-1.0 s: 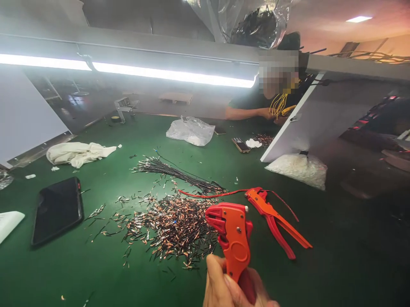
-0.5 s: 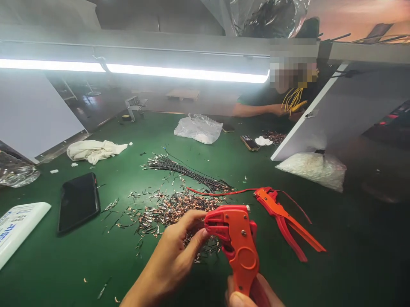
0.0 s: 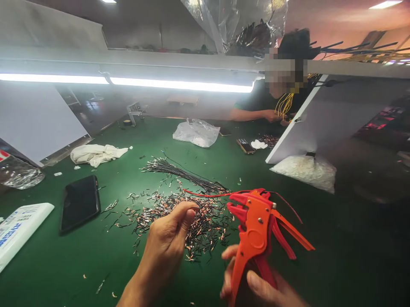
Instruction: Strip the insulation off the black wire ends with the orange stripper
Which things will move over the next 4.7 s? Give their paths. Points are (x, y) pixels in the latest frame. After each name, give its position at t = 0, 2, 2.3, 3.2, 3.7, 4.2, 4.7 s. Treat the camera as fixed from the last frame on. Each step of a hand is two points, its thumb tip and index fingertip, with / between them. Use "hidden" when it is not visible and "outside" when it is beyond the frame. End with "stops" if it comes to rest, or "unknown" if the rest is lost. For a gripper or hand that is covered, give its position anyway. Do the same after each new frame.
orange and red wire stripper: (256, 238) (257, 257) (255, 259) (248, 254) (247, 261) stops
thin black wire: hidden (223, 225) (220, 227) (216, 225) (211, 231) (211, 239) (208, 240)
left hand: (190, 212)/(199, 211) (213, 221)/(223, 225) (209, 226)/(219, 234) (201, 227)/(215, 230) (195, 228)/(210, 241) (202, 232)/(202, 238) (198, 236)/(198, 247)
right hand: (248, 273)/(227, 260) (250, 292)/(246, 302) (245, 288)/(244, 292) (249, 296)/(239, 297) (242, 300)/(241, 305) (246, 290)/(247, 292) (239, 282)/(250, 298)

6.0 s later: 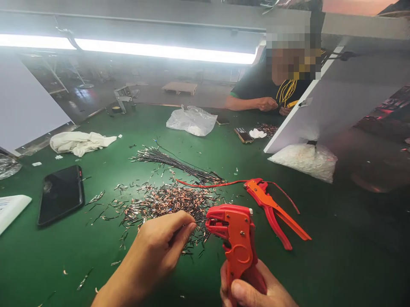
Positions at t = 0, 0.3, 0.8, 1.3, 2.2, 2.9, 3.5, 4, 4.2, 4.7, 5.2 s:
orange and red wire stripper: (241, 253) (252, 244) (247, 249) (253, 251) (245, 244) (245, 241) (259, 213) (257, 213) (251, 218) (251, 225) (255, 217)
thin black wire: (201, 224) hidden hidden hidden hidden hidden hidden (230, 239) (228, 236) (236, 243) (245, 251)
left hand: (190, 224)/(192, 235) (180, 211)/(181, 221) (191, 213)/(190, 222) (194, 216)/(197, 220) (203, 228)/(204, 232) (198, 223)/(202, 221) (199, 226)/(206, 222) (209, 240)/(217, 244) (208, 239)/(217, 239) (189, 235)/(204, 237) (253, 293)/(227, 236)
right hand: (232, 283)/(230, 299) (236, 286)/(226, 277) (228, 268)/(222, 266) (235, 293)/(216, 267) (242, 296)/(222, 287) (243, 291)/(226, 288) (245, 236)/(238, 229) (266, 242)/(236, 223) (267, 270)/(233, 230) (262, 267)/(225, 235) (253, 275)/(237, 230)

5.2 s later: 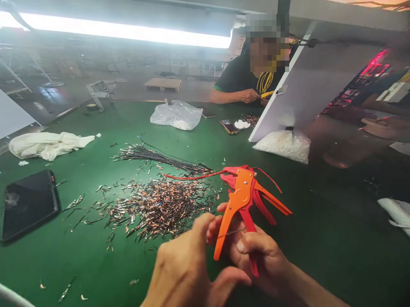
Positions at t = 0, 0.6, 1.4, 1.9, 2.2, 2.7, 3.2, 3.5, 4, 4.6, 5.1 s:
orange and red wire stripper: (241, 200) (238, 211) (227, 212) (235, 219) (231, 212) (232, 207) (239, 205) (232, 217) (227, 219) (228, 222) (227, 216)
thin black wire: (233, 232) (236, 259) hidden hidden hidden (235, 249) hidden hidden hidden hidden hidden
left hand: (242, 269)/(215, 221) (204, 261)/(212, 246) (257, 264)/(246, 274) (221, 275)/(215, 274) (233, 258)/(224, 263) (225, 235)/(222, 232) (174, 211)/(177, 206) (191, 219)/(199, 220) (199, 233)/(199, 251) (210, 240)/(211, 261) unknown
right hand: (242, 253)/(225, 214) (237, 285)/(213, 228) (217, 235)/(213, 239) (222, 244)/(227, 257) (221, 239)/(215, 230) (231, 232)/(210, 224) (237, 249)/(222, 231) (228, 263)/(213, 244) (220, 259)/(209, 257) (215, 240)/(218, 262) (228, 254)/(210, 251)

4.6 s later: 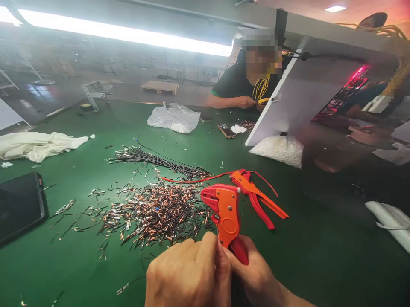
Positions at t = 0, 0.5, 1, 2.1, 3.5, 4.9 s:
orange and red wire stripper: (229, 226) (228, 220) (231, 226) (238, 208) (244, 200) (257, 208)
right hand: (217, 245)/(219, 268) (230, 260)/(211, 257) (248, 289)/(214, 253) (240, 249)/(219, 234) (232, 226)/(231, 218) (234, 226)/(236, 217)

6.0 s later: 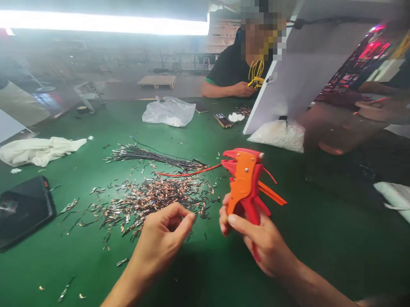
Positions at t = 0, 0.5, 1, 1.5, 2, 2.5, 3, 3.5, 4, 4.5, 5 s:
orange and red wire stripper: (243, 188) (220, 209) (244, 195) (232, 205) (225, 221) (217, 223) (219, 223) (216, 226) (220, 211) (224, 215) (241, 197)
thin black wire: (200, 215) (195, 211) (196, 211) (197, 210) (198, 210) (204, 220) (203, 220) (200, 221) (199, 215) (205, 221) (211, 227)
left hand: (198, 217)/(196, 230) (188, 218)/(193, 221) (218, 254)/(228, 262) (219, 254)/(216, 266) (190, 218)/(200, 223) (197, 225)/(206, 240) (196, 226)/(204, 242) (193, 229)/(201, 243) (188, 225)/(198, 232) (176, 221)/(186, 214) (196, 229)/(206, 229)
right hand: (229, 215)/(226, 207) (225, 268)/(209, 249) (231, 249)/(223, 228) (236, 261)/(210, 234) (218, 262)/(206, 252) (203, 254)/(202, 250) (210, 241)/(207, 251) (210, 242)/(206, 255) (221, 237)/(207, 260) (227, 258)/(205, 258) (225, 232)/(216, 222)

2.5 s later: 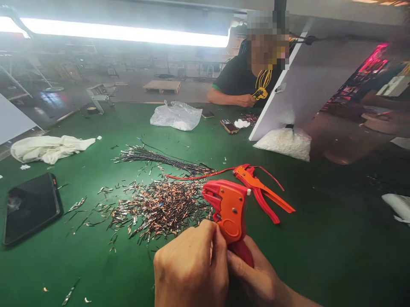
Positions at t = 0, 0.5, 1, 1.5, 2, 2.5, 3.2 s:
orange and red wire stripper: (231, 228) (232, 227) (228, 230) (233, 215) (238, 220) (256, 202) (253, 206)
thin black wire: (217, 223) (216, 224) (212, 225) (212, 219) (218, 225) (225, 232) hidden
left hand: (211, 229)/(219, 244) (209, 230)/(217, 246) (206, 233)/(213, 247) (202, 228)/(211, 235) (189, 223)/(200, 217) (209, 233)/(219, 233) (191, 224)/(200, 217)
right hand: (219, 258)/(214, 255) (226, 246)/(219, 256) (225, 247)/(217, 261) (235, 242)/(221, 266) (243, 264)/(220, 263) (241, 237)/(231, 227) (262, 268)/(236, 245)

